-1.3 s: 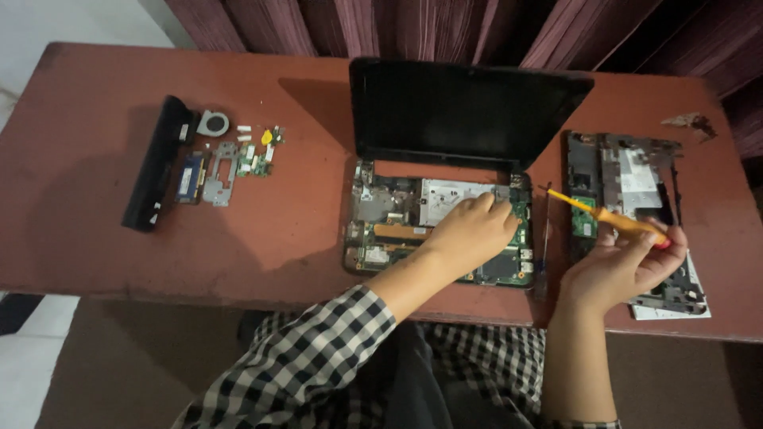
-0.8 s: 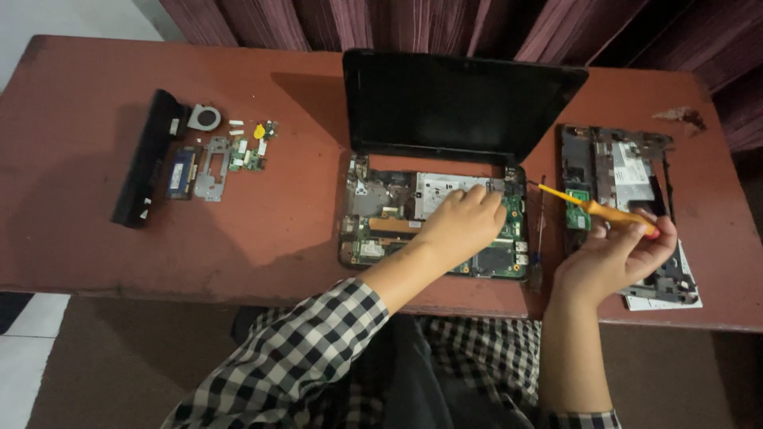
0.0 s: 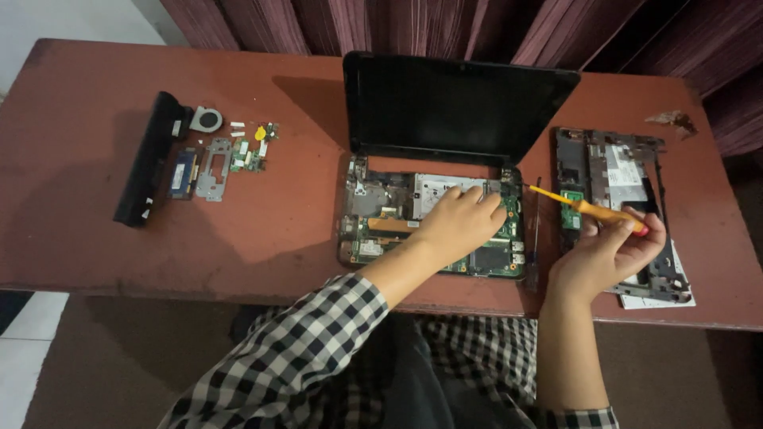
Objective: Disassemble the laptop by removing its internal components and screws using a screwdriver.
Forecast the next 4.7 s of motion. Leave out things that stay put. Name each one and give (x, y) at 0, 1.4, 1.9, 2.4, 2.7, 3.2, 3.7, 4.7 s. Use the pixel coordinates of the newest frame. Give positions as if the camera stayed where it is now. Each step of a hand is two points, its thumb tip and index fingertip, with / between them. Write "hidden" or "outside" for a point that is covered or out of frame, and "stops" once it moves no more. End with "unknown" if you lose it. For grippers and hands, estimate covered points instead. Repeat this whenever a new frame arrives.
yellow screwdriver with red cap: (589, 210) (589, 215) (590, 219) (585, 219) (444, 190) (434, 183) (412, 175) (418, 176)
left hand: (472, 216)/(489, 214) (234, 125)/(250, 111) (254, 109)/(261, 113) (360, 190)/(358, 165) (363, 217)/(362, 177) (348, 210)/(360, 175) (346, 208)/(358, 175) (343, 203)/(355, 168)
right hand: (630, 221)/(645, 218) (627, 231)/(647, 223) (627, 231)/(646, 226) (618, 233)/(651, 220) (456, 180)/(471, 159) (439, 168)/(455, 147) (417, 169)/(406, 131) (417, 152)/(420, 148)

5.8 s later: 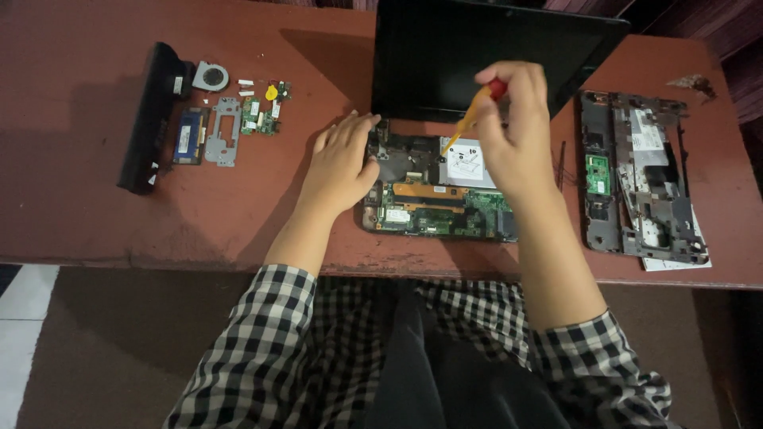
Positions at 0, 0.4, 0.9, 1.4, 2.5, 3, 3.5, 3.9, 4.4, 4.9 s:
yellow screwdriver with red cap: (471, 117) (465, 120) (470, 116) (593, 165) (575, 168) (584, 169) (585, 166) (586, 168) (584, 169) (582, 172)
hard drive in silver caddy: (475, 163) (475, 163) (475, 163) (475, 163) (475, 163) (475, 163) (471, 157) (475, 155) (483, 146) (315, 62)
left hand: (367, 158)/(377, 118) (367, 158)/(377, 116) (368, 156)/(377, 116) (368, 153)/(382, 117) (373, 154)/(379, 111) (428, 156)/(424, 154) (420, 150)/(421, 146) (439, 150)/(433, 144) (454, 144)/(445, 126) (267, 70)/(243, 60)
right hand: (491, 103)/(481, 84) (472, 101)/(473, 81) (475, 108)/(481, 76) (632, 154)/(656, 148) (612, 153)/(629, 153) (615, 155)/(640, 154) (616, 153)/(640, 152) (614, 152)/(639, 150) (610, 156)/(637, 155) (615, 157)/(634, 159)

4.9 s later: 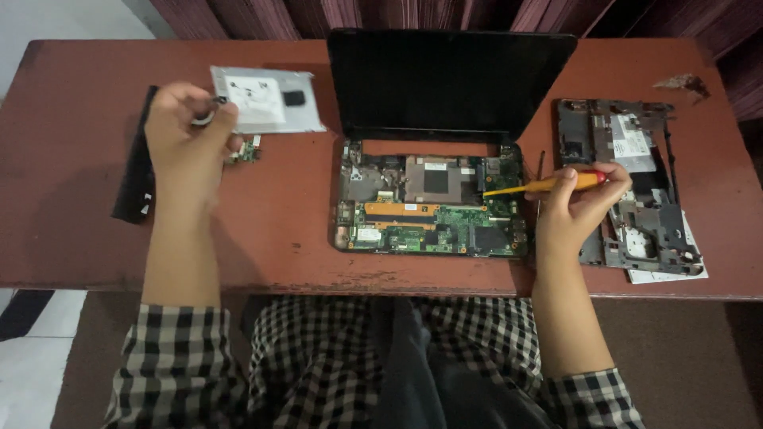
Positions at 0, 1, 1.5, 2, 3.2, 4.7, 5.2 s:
yellow screwdriver with red cap: (544, 186) (622, 240) (617, 290) (612, 339) (475, 136) (487, 135) (487, 134)
hard drive in silver caddy: (268, 100) (336, 271) (372, 322) (369, 307) (378, 169) (387, 157) (386, 160)
left hand: (230, 108)/(207, 102) (349, 276)/(369, 223) (387, 305)/(413, 279) (397, 292)/(411, 269) (390, 156)/(373, 143) (401, 147)/(385, 130) (405, 145)/(393, 128)
right hand: (574, 170)/(593, 171) (631, 245)/(695, 229) unknown

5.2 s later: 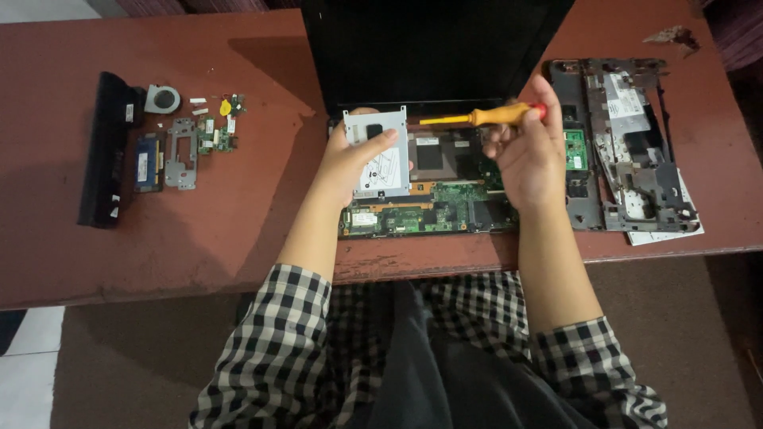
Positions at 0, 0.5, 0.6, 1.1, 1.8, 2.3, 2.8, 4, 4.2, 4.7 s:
yellow screwdriver with red cap: (482, 117) (484, 117) (485, 118) (487, 119) (487, 121) (491, 123) (485, 125) (498, 120) (485, 126) (480, 136)
hard drive in silver caddy: (377, 154) (381, 154) (381, 155) (382, 156) (381, 156) (379, 160) (382, 163) (364, 130) (355, 118) (359, 117)
left hand: (396, 136)/(380, 116) (399, 137)/(380, 118) (404, 140)/(384, 120) (403, 141)/(384, 120) (406, 143)/(386, 121) (413, 141)/(401, 124) (404, 147)/(380, 139) (376, 129)/(366, 113) (352, 111)/(348, 95) (385, 143)/(354, 92)
right hand: (531, 113)/(531, 87) (529, 114)/(535, 87) (530, 116)/(536, 87) (532, 116)/(540, 87) (530, 116)/(542, 91) (535, 116)/(548, 94) (527, 116)/(540, 96) (547, 115)/(549, 98) (541, 122)/(543, 105) (535, 126)/(533, 110)

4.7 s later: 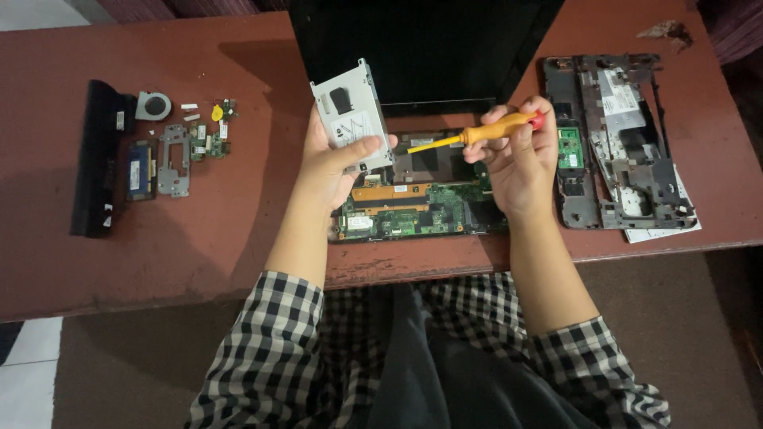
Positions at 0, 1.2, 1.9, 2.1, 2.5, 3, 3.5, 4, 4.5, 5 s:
left hand: (380, 144)/(347, 93) (376, 144)/(349, 94) (376, 143)/(349, 94) (378, 145)/(351, 99) (375, 142)/(343, 96) (379, 142)/(328, 89) (388, 145)/(333, 86) (387, 144)/(337, 87) (391, 141)/(345, 94) (382, 135)/(327, 89)
right hand: (531, 124)/(529, 107) (517, 127)/(517, 114) (517, 127)/(517, 115) (515, 130)/(517, 118) (500, 133)/(509, 115) (527, 122)/(528, 96) (520, 121)/(507, 99) (509, 141)/(513, 110) (519, 137)/(518, 111) (518, 138)/(511, 121)

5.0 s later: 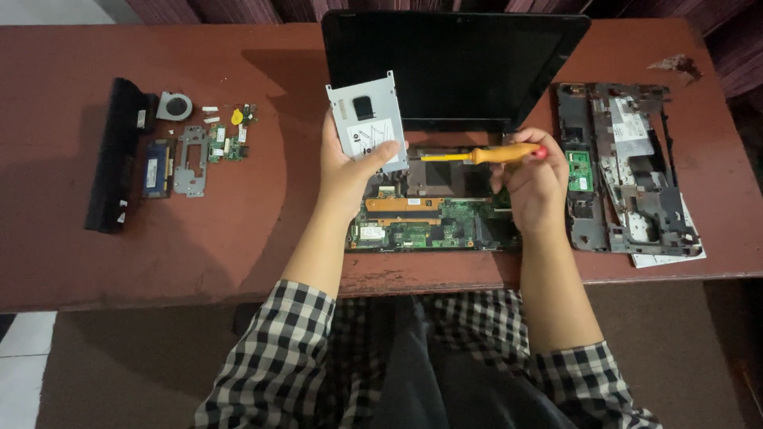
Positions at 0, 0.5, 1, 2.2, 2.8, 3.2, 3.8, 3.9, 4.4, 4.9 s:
yellow screwdriver with red cap: (484, 156) (483, 153) (487, 152) (478, 161) (448, 183) (442, 182) (552, 194) (540, 193) (477, 209) (555, 181)
hard drive in silver caddy: (367, 124) (367, 123) (378, 128) (375, 132) (382, 140) (383, 142) (414, 160) (414, 162) (401, 162) (399, 147)
left hand: (398, 144)/(346, 97) (397, 140)/(347, 94) (406, 150)/(356, 97) (402, 154)/(356, 101) (408, 160)/(362, 106) (403, 161)/(364, 111) (416, 175)/(399, 162) (416, 176)/(402, 165) (400, 166)/(371, 138) (408, 177)/(383, 118)
right hand: (529, 154)/(522, 138) (532, 141)/(529, 131) (532, 145)/(531, 131) (447, 174)/(446, 162) (419, 185)/(420, 177) (430, 187)/(430, 180) (520, 175)/(523, 162) (499, 183)/(509, 159) (435, 204)/(443, 186) (595, 168)/(631, 149)

